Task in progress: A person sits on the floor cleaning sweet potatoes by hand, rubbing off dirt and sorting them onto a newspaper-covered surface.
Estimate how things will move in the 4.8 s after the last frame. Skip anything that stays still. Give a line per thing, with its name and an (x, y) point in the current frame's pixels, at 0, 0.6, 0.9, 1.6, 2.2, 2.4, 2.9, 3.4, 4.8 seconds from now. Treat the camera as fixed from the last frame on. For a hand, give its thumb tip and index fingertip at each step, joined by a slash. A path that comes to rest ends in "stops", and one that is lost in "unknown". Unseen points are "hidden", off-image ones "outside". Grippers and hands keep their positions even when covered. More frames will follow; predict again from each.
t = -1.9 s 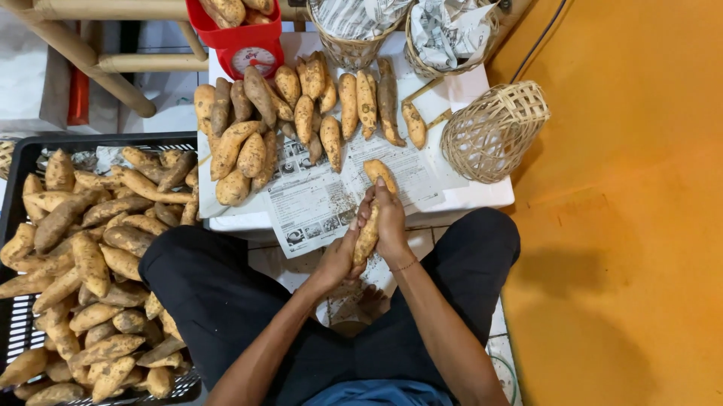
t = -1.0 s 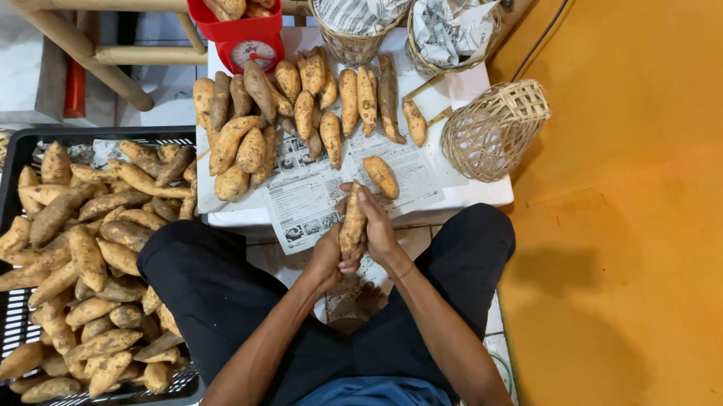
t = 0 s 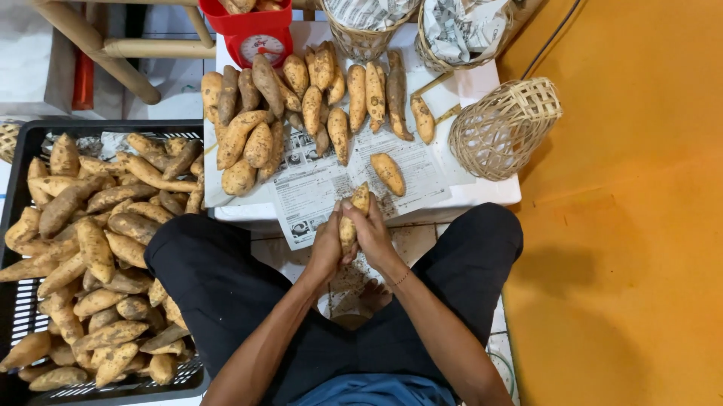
long dirt-speckled sweet potato: (354, 217) (353, 206) (373, 219) (380, 193) (357, 207) (364, 209) (363, 213) (367, 218) (368, 228)
left hand: (337, 204)/(356, 234) (327, 208)/(345, 236) (350, 214)/(352, 248) (304, 198)/(320, 207) (339, 207)/(369, 241) (355, 217)/(373, 239) (343, 220)/(360, 226) (349, 215)/(366, 247) (363, 216)/(369, 236)
right hand: (344, 201)/(345, 206) (327, 213)/(341, 211) (398, 179)/(377, 195) (376, 203)/(382, 174) (353, 210)/(368, 171) (353, 204)/(364, 190) (356, 218)/(361, 196) (357, 200)/(361, 194) (368, 196)/(360, 205)

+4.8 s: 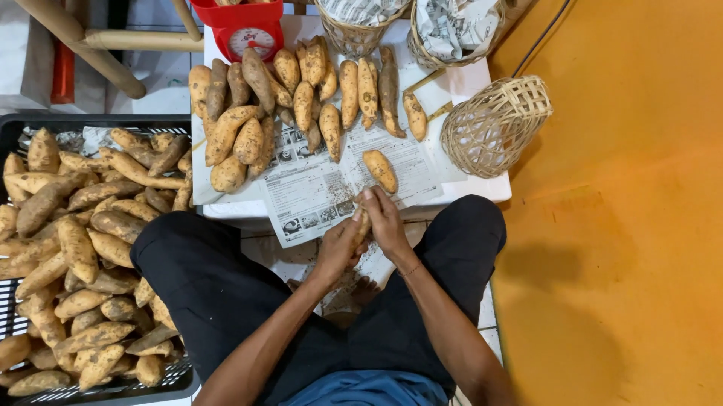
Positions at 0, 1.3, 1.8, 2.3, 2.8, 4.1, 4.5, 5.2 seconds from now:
long dirt-speckled sweet potato: (363, 224) (361, 219) (362, 241) (350, 228) (348, 233) (357, 234) (355, 223) (356, 218)
left hand: (358, 213)/(364, 233) (361, 220)/(369, 235) (363, 219)/(365, 221) (361, 238)/(362, 230) (339, 204)/(361, 238) (352, 217)/(353, 257) (337, 207)/(358, 238) (333, 211)/(349, 247)
right hand: (363, 192)/(355, 201) (376, 185)/(364, 204) (371, 186)/(367, 214) (344, 217)/(347, 199) (355, 204)/(345, 199) (370, 185)/(363, 203) (353, 201)/(358, 194) (342, 208)/(360, 190)

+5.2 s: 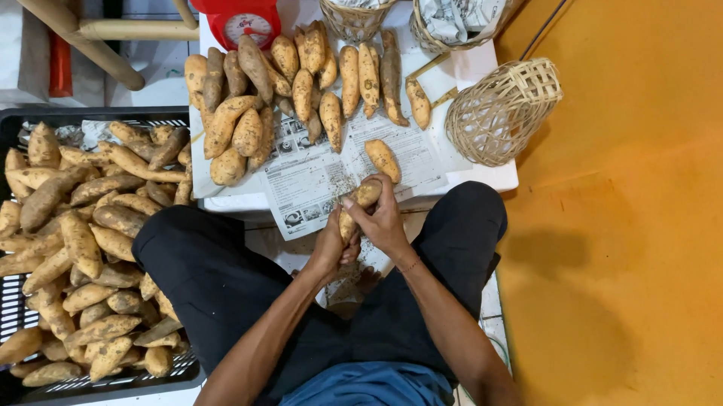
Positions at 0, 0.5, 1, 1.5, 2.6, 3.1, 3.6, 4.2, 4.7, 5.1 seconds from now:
long dirt-speckled sweet potato: (357, 210) (368, 215) (356, 219) (350, 210) (365, 191) (338, 248) (349, 250) (384, 179) (343, 192) (362, 231)
left hand: (334, 203)/(350, 239) (363, 216)/(368, 214) (344, 205)/(354, 244) (339, 205)/(349, 237) (316, 171)/(324, 172) (367, 230)/(342, 254) (342, 197)/(319, 229) (338, 219)/(360, 227) (340, 191)/(346, 209) (350, 207)/(357, 222)
right hand: (343, 200)/(361, 181) (394, 170)/(371, 199) (352, 193)/(362, 199) (338, 211)/(346, 185) (366, 198)/(376, 183) (322, 298)/(332, 290) (340, 281)/(353, 277) (376, 198)/(393, 183) (337, 230)/(342, 190) (360, 152)/(338, 157)

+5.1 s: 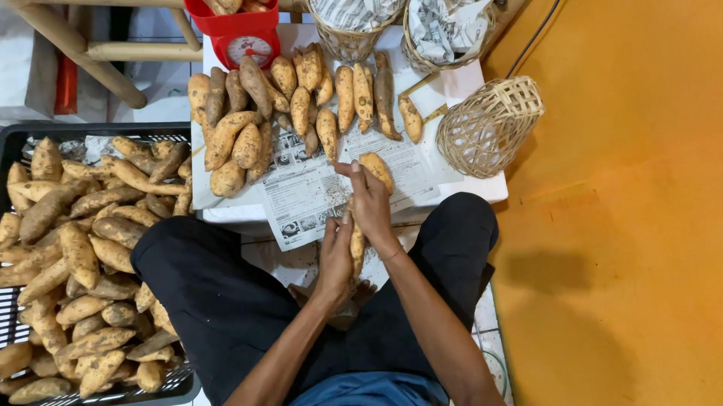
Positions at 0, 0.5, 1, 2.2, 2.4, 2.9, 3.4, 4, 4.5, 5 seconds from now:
long dirt-speckled sweet potato: (356, 240) (306, 206) hidden (337, 234) (354, 181) (339, 104) (327, 83) (334, 93) stops
short orange sweet potato: (378, 171) (378, 171) (378, 171) (378, 171) (378, 171) (378, 171) (378, 171) (373, 169) (341, 201) (341, 214)
left hand: (344, 217)/(352, 232) (283, 195)/(300, 204) (317, 203)/(332, 200) (332, 216)/(343, 230) (326, 224)/(333, 212) (312, 217)/(329, 183) (316, 207)/(326, 188) (316, 207)/(325, 193) (324, 193)/(338, 204) (334, 197)/(350, 218)
right hand: (354, 164)/(333, 169) (333, 246)/(314, 245) (326, 195)/(315, 177) (341, 215)/(346, 215) (377, 163)/(374, 179) (344, 124)/(353, 120) (329, 111)/(345, 93) (370, 187)/(379, 156) (342, 197)/(344, 169) (341, 197)/(343, 193)

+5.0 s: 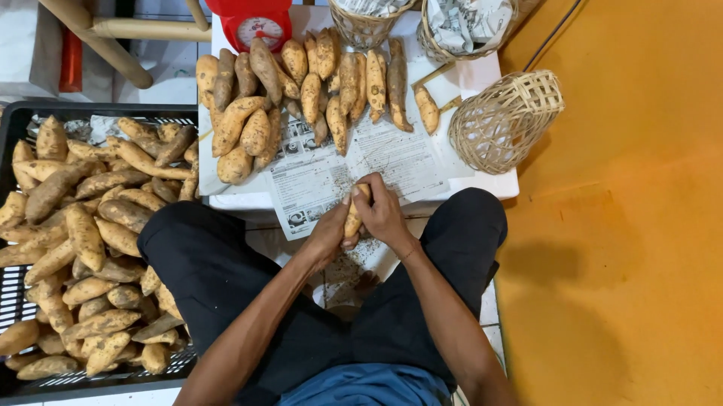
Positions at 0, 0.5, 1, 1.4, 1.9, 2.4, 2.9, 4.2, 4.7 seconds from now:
short orange sweet potato: (357, 210) (360, 218) (350, 209) (359, 219) (353, 210) (355, 218) (355, 222) (348, 219) (360, 228)
left hand: (347, 191)/(362, 212) (351, 204)/(359, 239) (339, 199)/(358, 218) (351, 207)/(363, 227) (338, 195)/(357, 213) (340, 192)/(362, 223) (345, 202)/(359, 224) (332, 195)/(355, 210) (348, 198)/(368, 232)
right hand: (354, 191)/(356, 187) (348, 204)/(358, 193) (331, 227)/(351, 178) (368, 184)/(361, 195) (331, 239)/(352, 178) (343, 219)/(354, 188) (339, 217)/(355, 196) (338, 222)/(344, 191) (368, 190)/(360, 206)

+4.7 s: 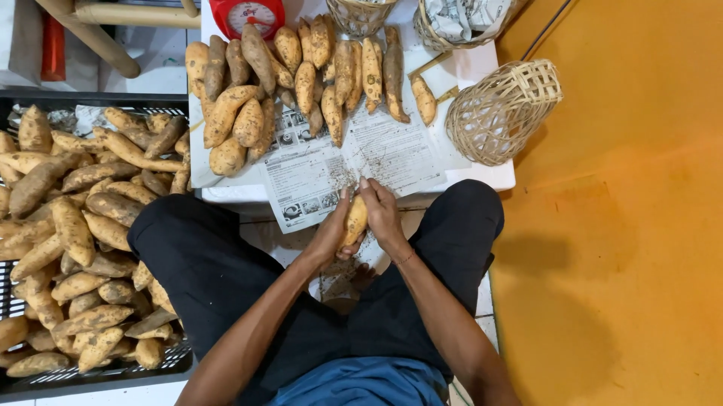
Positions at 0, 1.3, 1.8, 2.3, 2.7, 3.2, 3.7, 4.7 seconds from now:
short orange sweet potato: (355, 220) (352, 208) (326, 197) (347, 209) (338, 256) (336, 219) (337, 227) (346, 212)
left hand: (343, 189)/(363, 224) (332, 186)/(343, 225) (319, 170)/(319, 180) (363, 183)/(361, 204) (372, 242)/(341, 253) (298, 173)/(308, 210) (340, 176)/(326, 206) (329, 175)/(329, 208)
right hand: (363, 181)/(355, 198) (353, 194)/(352, 198) (336, 216)/(345, 190) (333, 227)/(343, 220) (340, 283)/(337, 271) (328, 232)/(342, 222) (328, 261)/(332, 247) (339, 222)/(346, 210)

